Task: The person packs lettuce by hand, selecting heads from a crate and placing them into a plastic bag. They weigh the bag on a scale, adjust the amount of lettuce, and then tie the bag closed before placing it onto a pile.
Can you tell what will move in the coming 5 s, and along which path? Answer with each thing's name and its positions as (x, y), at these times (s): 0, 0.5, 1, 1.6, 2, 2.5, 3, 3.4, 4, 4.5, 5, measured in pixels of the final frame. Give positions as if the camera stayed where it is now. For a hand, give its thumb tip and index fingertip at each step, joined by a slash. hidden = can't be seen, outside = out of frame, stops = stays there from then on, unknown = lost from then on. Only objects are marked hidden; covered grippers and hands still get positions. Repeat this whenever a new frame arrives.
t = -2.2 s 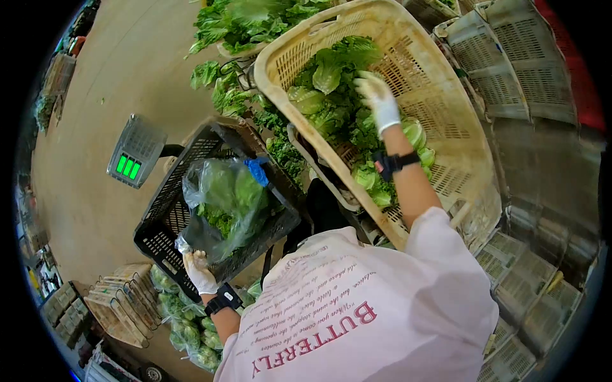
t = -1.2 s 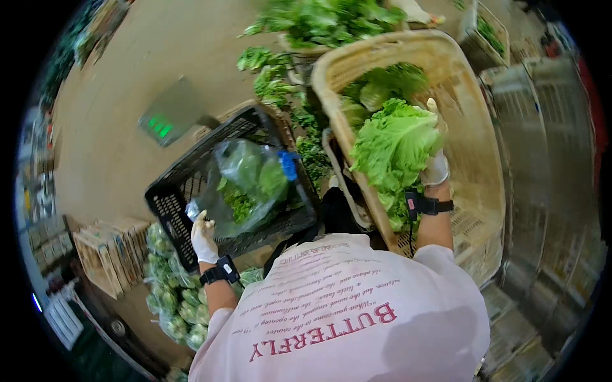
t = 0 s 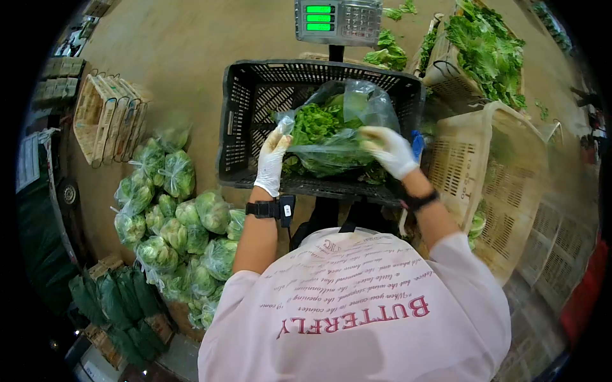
clear plastic bag: (339, 129) (344, 131) (344, 129) (355, 134) (358, 138) (360, 133) (361, 131) (359, 130) (358, 131) (350, 128) (352, 129)
pale green lettuce head: hidden hidden hidden (446, 221) (453, 218) (462, 194) (461, 195) stops
leafy lettuce head: hidden hidden hidden hidden hidden (434, 240) (434, 240) (434, 240) (434, 240) (434, 240) (440, 222)
left hand: (287, 134)/(287, 124) (291, 132)/(285, 126) (303, 138)/(297, 130) (355, 133)/(348, 127) (368, 134)/(360, 129) (366, 139)/(360, 134) (372, 143)/(363, 139) (373, 149)/(366, 146) (378, 148)/(370, 146) (367, 147)/(362, 145) (369, 144)/(365, 141)
right hand: (366, 142)/(364, 128) (480, 205)/(482, 198) (438, 216)/(439, 210) (439, 232)/(434, 213) (458, 229)/(466, 209) (475, 194)/(480, 195) (467, 195)/(484, 193) (495, 216)/(491, 226) (486, 223)/(487, 223) (470, 234)/(468, 242) (463, 227)/(474, 219)

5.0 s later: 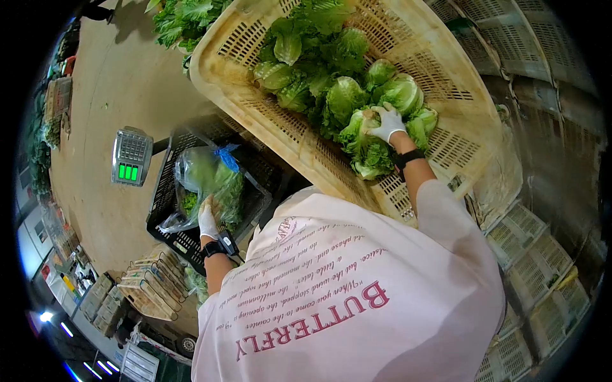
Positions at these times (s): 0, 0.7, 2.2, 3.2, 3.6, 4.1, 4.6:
large lettuce head: (191, 202) (191, 202) (191, 206) (165, 164) (336, 49) (395, 97) hidden
leafy lettuce head: (366, 134) (339, 68) (211, 290) (183, 256) (199, 188) (195, 195) (195, 195)
left hand: (207, 199)/(211, 192) (173, 191)/(208, 154) (213, 307)/(207, 290) (192, 261)/(190, 250) (206, 196)/(211, 195) (191, 250)/(190, 245) (167, 199)/(175, 197)
right hand: (367, 130)/(379, 103) (331, 125)/(365, 87) (180, 215)/(178, 196) (150, 180)/(149, 148) (326, 67)/(349, 55) (399, 98)/(421, 99) (158, 196)/(147, 174)

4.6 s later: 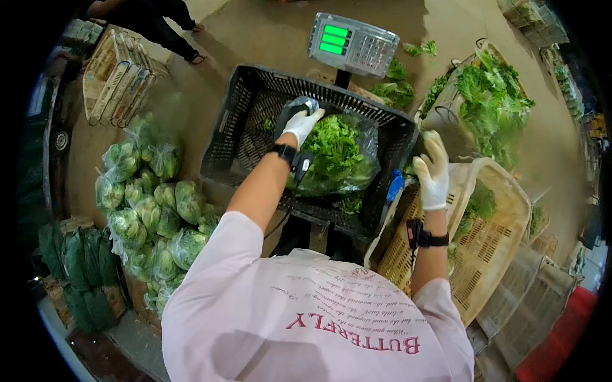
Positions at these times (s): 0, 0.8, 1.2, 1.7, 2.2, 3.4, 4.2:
clear plastic bag: (330, 151) (317, 156) (325, 159) (334, 168) (320, 187) stops
leafy lettuce head: (335, 145) (351, 167) (307, 150) (317, 185) (317, 185) hidden hidden
left hand: (321, 109)/(312, 113) (257, 140)/(274, 137) (266, 143)/(287, 133) (269, 187)/(291, 190) (269, 222)/(289, 220) (325, 256)/(325, 246) (277, 182)/(281, 190)
right hand: (415, 159)/(430, 138) (370, 166)/(380, 162) (323, 144)/(332, 134) (388, 170)/(399, 138) (385, 194)/(404, 175) (318, 251)/(291, 214) (329, 210)/(334, 226)

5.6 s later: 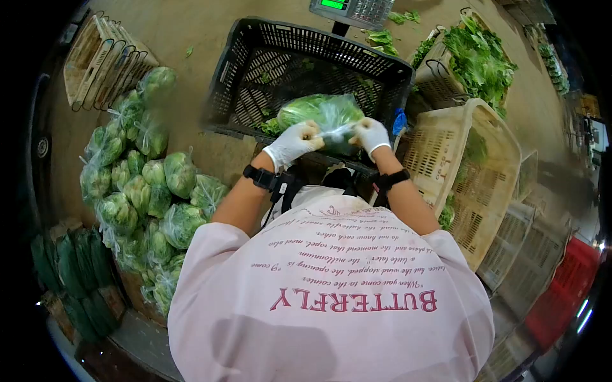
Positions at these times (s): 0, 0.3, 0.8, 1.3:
clear plastic bag: (322, 119) (319, 119) (315, 117) (270, 151)
left hand: (320, 141)/(320, 140) (294, 132)/(296, 143) (309, 160)/(306, 160) (302, 178)/(307, 154)
right hand: (354, 124)/(352, 126) (348, 140)/(350, 145) (369, 99)/(362, 87) (342, 150)/(354, 142)

